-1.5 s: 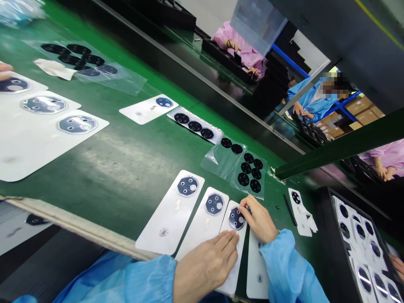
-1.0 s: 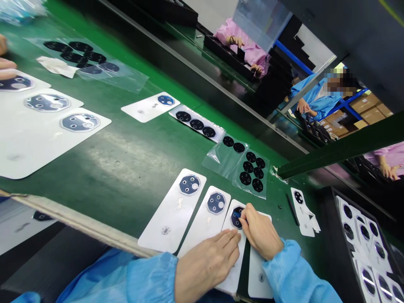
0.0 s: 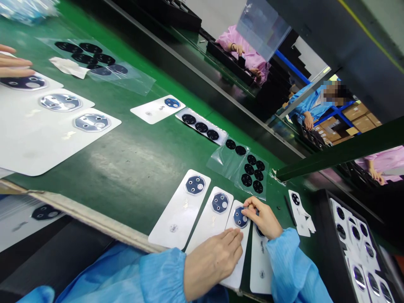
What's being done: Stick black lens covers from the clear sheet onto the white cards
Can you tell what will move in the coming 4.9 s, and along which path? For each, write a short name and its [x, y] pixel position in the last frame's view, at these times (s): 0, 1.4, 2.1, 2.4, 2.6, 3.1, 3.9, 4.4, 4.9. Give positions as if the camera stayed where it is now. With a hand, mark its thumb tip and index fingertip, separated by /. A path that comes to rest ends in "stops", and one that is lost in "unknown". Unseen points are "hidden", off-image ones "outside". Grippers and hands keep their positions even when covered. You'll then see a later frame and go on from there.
blue protective film: [241, 217] [245, 243] hidden hidden hidden hidden hidden hidden hidden
blue protective film: [220, 203] [220, 203] [220, 203] [220, 203] [220, 204] [220, 204] [229, 211] hidden hidden
left hand: [237, 252]/[241, 245] [239, 253]/[243, 246] [213, 240]/[222, 232] [210, 238]/[221, 232] [209, 237]/[221, 232] [210, 237]/[221, 233] [215, 240]/[221, 236] [189, 225]/[199, 217] [192, 225]/[200, 219]
right hand: [243, 209]/[245, 209] [256, 251]/[255, 260] [229, 205]/[221, 198] [229, 204]/[223, 199] [226, 200]/[227, 198] [226, 193]/[225, 196] [227, 199]/[224, 200] [205, 188]/[197, 180] [201, 178]/[202, 178]

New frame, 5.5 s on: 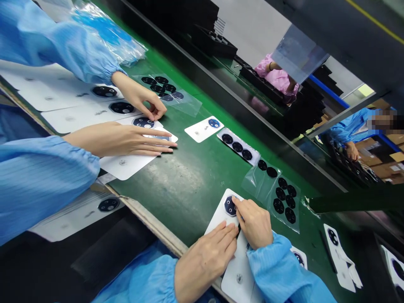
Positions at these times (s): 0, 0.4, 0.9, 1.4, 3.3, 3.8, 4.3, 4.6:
white phone back card: [221, 220] [221, 220] [221, 220] [221, 220] [221, 220] [225, 231] [230, 276] [252, 285]
left hand: [232, 246]/[240, 240] [232, 247]/[238, 242] [234, 248]/[239, 242] [235, 249]/[239, 242] [229, 212]/[241, 188] [239, 211]/[251, 182] [241, 253]/[245, 209] [272, 280]/[269, 241]
right hand: [239, 206]/[232, 199] [236, 206]/[227, 202] [238, 198]/[240, 199] [238, 197]/[238, 199] unknown

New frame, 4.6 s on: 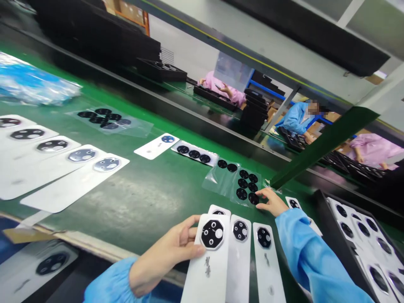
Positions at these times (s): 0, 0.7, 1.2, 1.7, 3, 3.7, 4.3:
white phone back card: [208, 266] [198, 220] [196, 217] [196, 217] [198, 216] [200, 215] [215, 237]
black round lens cover: [254, 199] [254, 200] [254, 199] [254, 200] [255, 199] [260, 193] [220, 205]
left hand: [210, 247]/[216, 221] [194, 196]/[195, 185] [191, 192]/[192, 182] [192, 192]/[193, 182] [192, 190]/[190, 184] [191, 190]/[187, 186] [213, 206]/[216, 197]
right hand: [258, 204]/[255, 196] [256, 204]/[255, 197] [255, 202]/[255, 197] [255, 202]/[256, 195] [256, 201]/[256, 195] [259, 196]/[260, 189] [228, 214]/[225, 198]

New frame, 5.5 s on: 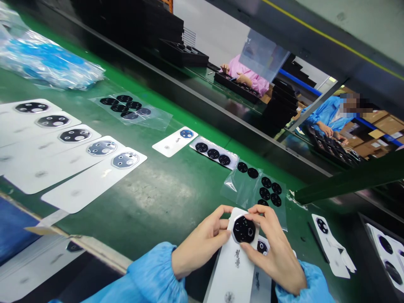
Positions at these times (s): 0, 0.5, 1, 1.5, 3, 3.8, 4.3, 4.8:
white phone back card: [235, 263] [235, 263] [231, 260] [227, 262] [225, 260] [225, 261] stops
left hand: [240, 231]/[240, 217] [240, 229]/[240, 216] [236, 223]/[238, 216] [237, 222]/[237, 216] [235, 221]/[236, 214] [231, 221]/[236, 216] [229, 217]/[235, 218] [233, 216]/[235, 218]
right hand: [249, 240]/[246, 220] [249, 241]/[245, 220] [244, 239]/[243, 221] [240, 237]/[240, 222] [240, 236]/[241, 220] [240, 236]/[240, 220] stops

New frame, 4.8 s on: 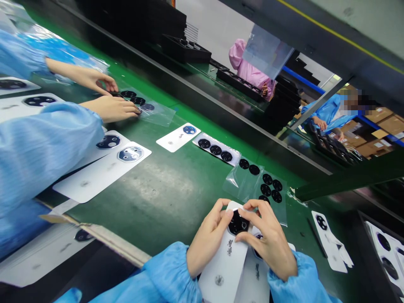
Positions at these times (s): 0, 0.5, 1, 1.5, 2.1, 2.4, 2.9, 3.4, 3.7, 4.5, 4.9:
white phone back card: [225, 253] [228, 255] [223, 256] [222, 254] [223, 252] [220, 251] [222, 251] [238, 263] [248, 285] [244, 286] [250, 299]
black round lens cover: [238, 222] [240, 224] [235, 223] [237, 223] [235, 220] [232, 220] [234, 219] [248, 222] [257, 235] [256, 238] [264, 249]
left hand: [235, 210]/[236, 211] [230, 210]/[234, 210] [230, 211]/[235, 210] [234, 210]/[237, 209] [234, 208]/[236, 207] [234, 208]/[235, 208] [235, 206]/[234, 205] [241, 207]/[239, 203] [250, 231]/[244, 206] [247, 226]/[242, 203] [252, 231]/[248, 207]
right hand: [239, 230]/[239, 214] [238, 229]/[238, 213] [240, 230]/[239, 213] [239, 230]/[239, 211] [242, 227]/[247, 216] [241, 227]/[245, 214] [243, 226]/[243, 210] [257, 216]/[248, 217] [259, 220]/[254, 225] [252, 229]/[252, 224] [260, 216]/[255, 226]

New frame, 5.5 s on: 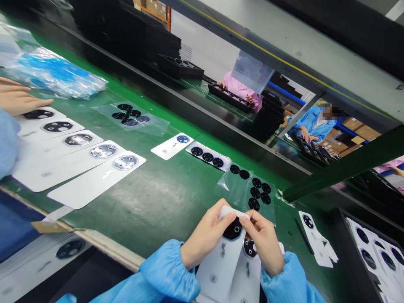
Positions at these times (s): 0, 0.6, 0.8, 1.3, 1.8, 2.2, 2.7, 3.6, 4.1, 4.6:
white phone back card: [246, 276] [246, 276] [246, 276] [246, 276] [246, 276] [222, 254] [224, 254] [228, 249] stops
black round lens cover: [254, 204] [254, 204] [254, 204] [254, 204] [254, 204] [254, 203] [255, 204] [255, 203] [256, 204] [263, 200]
left hand: [240, 211]/[228, 220] [240, 198]/[235, 191] [239, 200]/[232, 191] [234, 208]/[233, 184] [219, 245]/[240, 217] [229, 239]/[232, 197] [236, 229]/[234, 205] [230, 219]/[230, 199] stops
right hand: [243, 214]/[244, 227] [249, 234]/[248, 242] [248, 232]/[248, 240] [272, 180]/[273, 181] unknown

